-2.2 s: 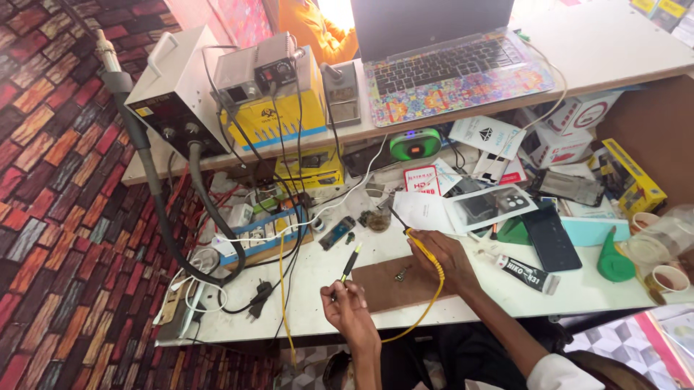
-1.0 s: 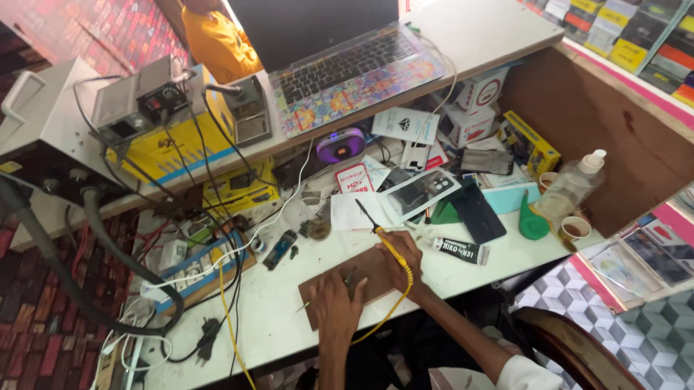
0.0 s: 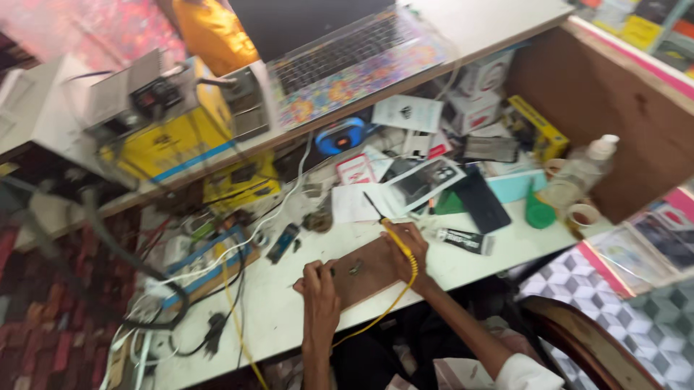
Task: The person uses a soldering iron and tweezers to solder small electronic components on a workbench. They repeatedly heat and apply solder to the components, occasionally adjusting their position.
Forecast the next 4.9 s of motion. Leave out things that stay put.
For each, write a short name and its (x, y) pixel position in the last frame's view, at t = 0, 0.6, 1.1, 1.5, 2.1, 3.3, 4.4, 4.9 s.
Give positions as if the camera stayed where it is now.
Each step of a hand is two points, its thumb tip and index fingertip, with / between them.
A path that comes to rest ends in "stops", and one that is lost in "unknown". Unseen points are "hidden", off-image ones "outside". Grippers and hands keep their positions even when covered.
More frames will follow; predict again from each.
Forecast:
yellow soldering iron: (387, 224) (397, 215) (400, 219) (401, 220) (411, 227) (413, 226) (419, 233) (418, 242)
black and green precision screwdriver: (320, 273) (317, 260) (326, 258) (331, 255) (332, 269) (332, 264) (337, 263) (336, 269)
left hand: (331, 294)/(331, 262) (301, 257)/(315, 253) (306, 256)/(323, 255) (315, 257)/(329, 256) (309, 267)/(326, 265) (316, 262)/(326, 259) (316, 260)/(328, 261) (317, 267)/(330, 268)
right hand: (385, 236)/(384, 224) (397, 223)/(399, 209) (402, 226)/(401, 214) (403, 226)/(402, 215) (423, 225)/(414, 223) (429, 217)/(418, 219) (434, 215)/(423, 225) (431, 226)/(423, 239)

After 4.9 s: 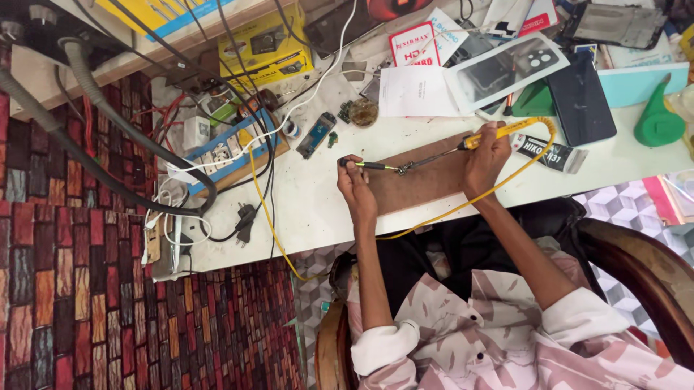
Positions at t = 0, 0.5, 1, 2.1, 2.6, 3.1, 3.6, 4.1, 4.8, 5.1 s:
yellow soldering iron: (472, 142) (470, 142) (472, 141) (471, 141) (469, 139) (468, 136) (463, 134) (427, 131) (431, 124) (421, 129)
right hand: (494, 123)/(479, 138) (491, 123)/(477, 138) (492, 122)/(477, 135) (493, 121)/(481, 135) (488, 120)/(476, 136) (488, 116)/(478, 131) (478, 113)/(473, 129) (415, 127)/(425, 130) (413, 137)/(428, 127) (404, 144)/(422, 131)

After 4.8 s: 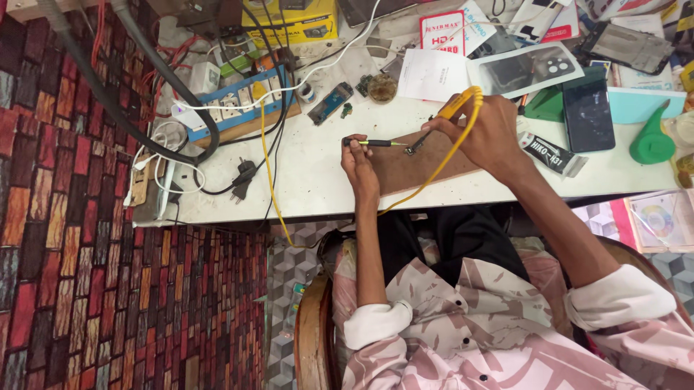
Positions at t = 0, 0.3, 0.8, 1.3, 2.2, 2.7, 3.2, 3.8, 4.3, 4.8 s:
yellow soldering iron: (446, 114) (435, 116) (436, 124) (462, 91) (424, 104) (418, 105) (424, 103) (441, 97) (485, 125) (471, 138)
black and green precision screwdriver: (376, 143) (373, 143) (368, 145) (367, 146) (368, 154) (365, 153) (361, 153) (364, 154) (368, 150) (362, 149)
left hand: (352, 139)/(366, 139) (350, 140)/(363, 139) (343, 141)/(356, 140) (344, 141)/(355, 140) (342, 151)/(354, 150) (338, 151)/(350, 150) (333, 152)/(346, 151) (337, 152)/(349, 151) (345, 144)/(359, 145) (336, 142)/(348, 141)
right hand: (426, 123)/(441, 116) (416, 129)/(435, 119) (418, 129)/(432, 123) (466, 88)/(470, 87) (426, 108)/(427, 99) (418, 112)/(419, 100) (429, 102)/(425, 101) (452, 99)/(445, 96) (519, 109)/(499, 127) (501, 112)/(485, 127)

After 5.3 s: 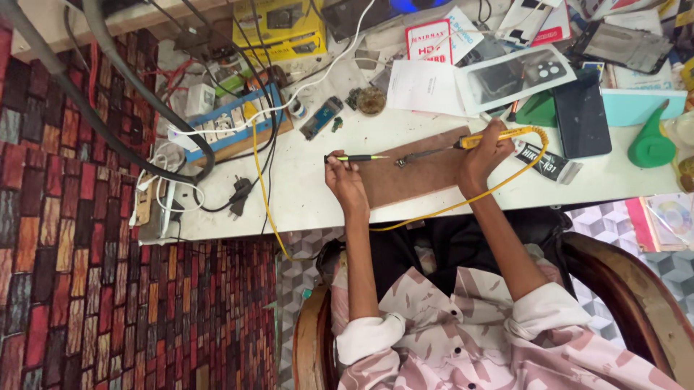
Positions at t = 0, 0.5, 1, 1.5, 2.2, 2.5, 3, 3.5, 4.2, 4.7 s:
yellow soldering iron: (468, 142) (469, 143) (472, 138) (473, 130) (457, 120) (442, 124) (437, 132) (438, 130) (437, 137) (481, 127)
black and green precision screwdriver: (357, 158) (358, 158) (361, 153) (363, 150) (366, 147) (369, 148) (369, 151) (369, 155) (364, 156) (360, 155)
left hand: (327, 157)/(341, 153) (330, 158)/(344, 155) (333, 154)/(346, 149) (335, 150)/(348, 145) (338, 148)/(352, 143) (341, 150)/(353, 146) (340, 154)/(353, 151) (340, 157)/(353, 154) (336, 156)/(350, 154) (332, 154)/(345, 150)
right hand: (498, 115)/(484, 138) (498, 116)/(485, 141) (501, 111)/(490, 133) (503, 99)/(491, 121) (469, 88)/(470, 114) (443, 99)/(457, 123) (425, 117)/(447, 130) (423, 117)/(453, 130) (411, 135)/(439, 141) (489, 111)/(486, 127)

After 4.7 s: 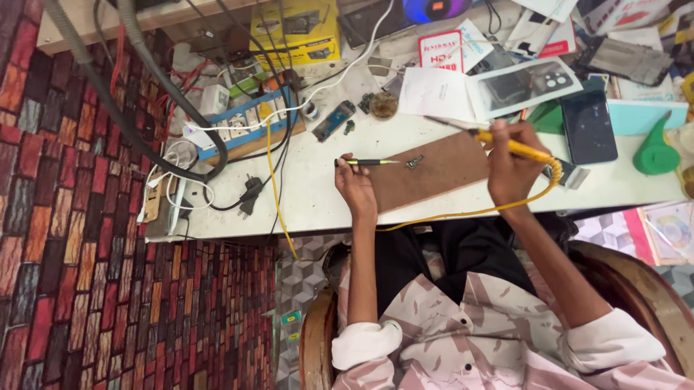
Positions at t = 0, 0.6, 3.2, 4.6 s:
yellow soldering iron: (488, 136) (447, 110) (464, 117) (461, 118)
black and green precision screwdriver: (367, 163) (378, 153) (379, 128) (379, 128)
left hand: (339, 161)/(352, 157) (356, 144)/(363, 144) (580, 371)/outside (398, 170)/(394, 171)
right hand: (496, 121)/(492, 137) (444, 109)/(449, 105) (466, 121)/(467, 118) (458, 117)/(462, 112)

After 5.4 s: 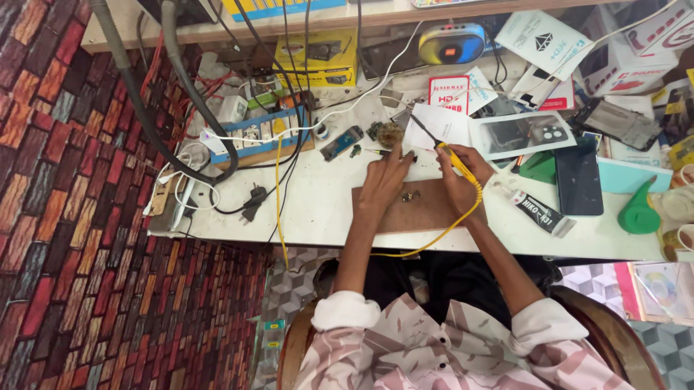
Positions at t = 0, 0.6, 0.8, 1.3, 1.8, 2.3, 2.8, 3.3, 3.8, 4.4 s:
yellow soldering iron: (446, 151) (434, 161) (428, 160) (416, 159) (419, 158) (480, 164) (486, 171) (482, 197) stops
black and green precision screwdriver: (382, 153) (380, 183) (388, 188) (387, 179) (392, 179) (372, 196) (377, 189) (384, 189) stops
left hand: (396, 171)/(409, 151) (374, 191)/(376, 183) (385, 194)/(383, 189) (391, 196)/(390, 192) (393, 198)/(397, 192) (374, 191)/(374, 189) (363, 182)/(367, 173) (369, 181)/(379, 171) stops
right hand: (441, 154)/(449, 147) (429, 166)/(435, 162) (423, 165)/(429, 155) (411, 167)/(414, 153) (415, 165)/(418, 149) (497, 169)/(485, 165) (500, 179)/(489, 163) (506, 184)/(486, 196) stops

